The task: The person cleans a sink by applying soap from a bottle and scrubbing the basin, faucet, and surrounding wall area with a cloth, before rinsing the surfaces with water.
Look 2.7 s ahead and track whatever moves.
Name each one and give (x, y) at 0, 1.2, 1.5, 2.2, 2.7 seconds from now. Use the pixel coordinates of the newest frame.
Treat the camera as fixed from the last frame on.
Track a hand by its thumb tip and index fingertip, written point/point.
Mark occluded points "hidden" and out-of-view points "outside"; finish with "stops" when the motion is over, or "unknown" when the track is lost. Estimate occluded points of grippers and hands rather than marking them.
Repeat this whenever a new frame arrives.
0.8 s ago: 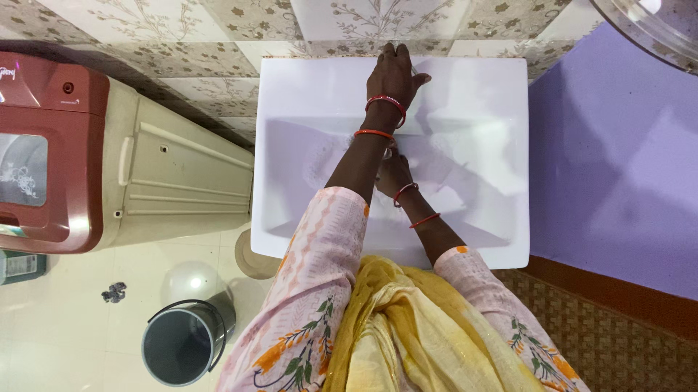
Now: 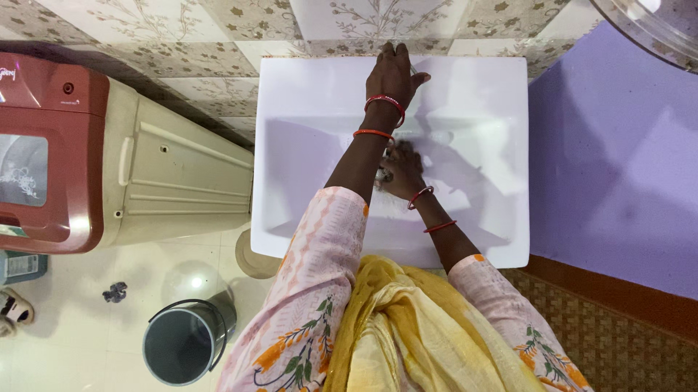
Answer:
grey-white cleaning cloth: (386, 169) (388, 171) (385, 179) (396, 151) (391, 161)
right hand: (388, 174)/(386, 156) (394, 132)/(391, 141) (384, 165)/(388, 150) (384, 171)/(379, 162) (393, 186)/(380, 172)

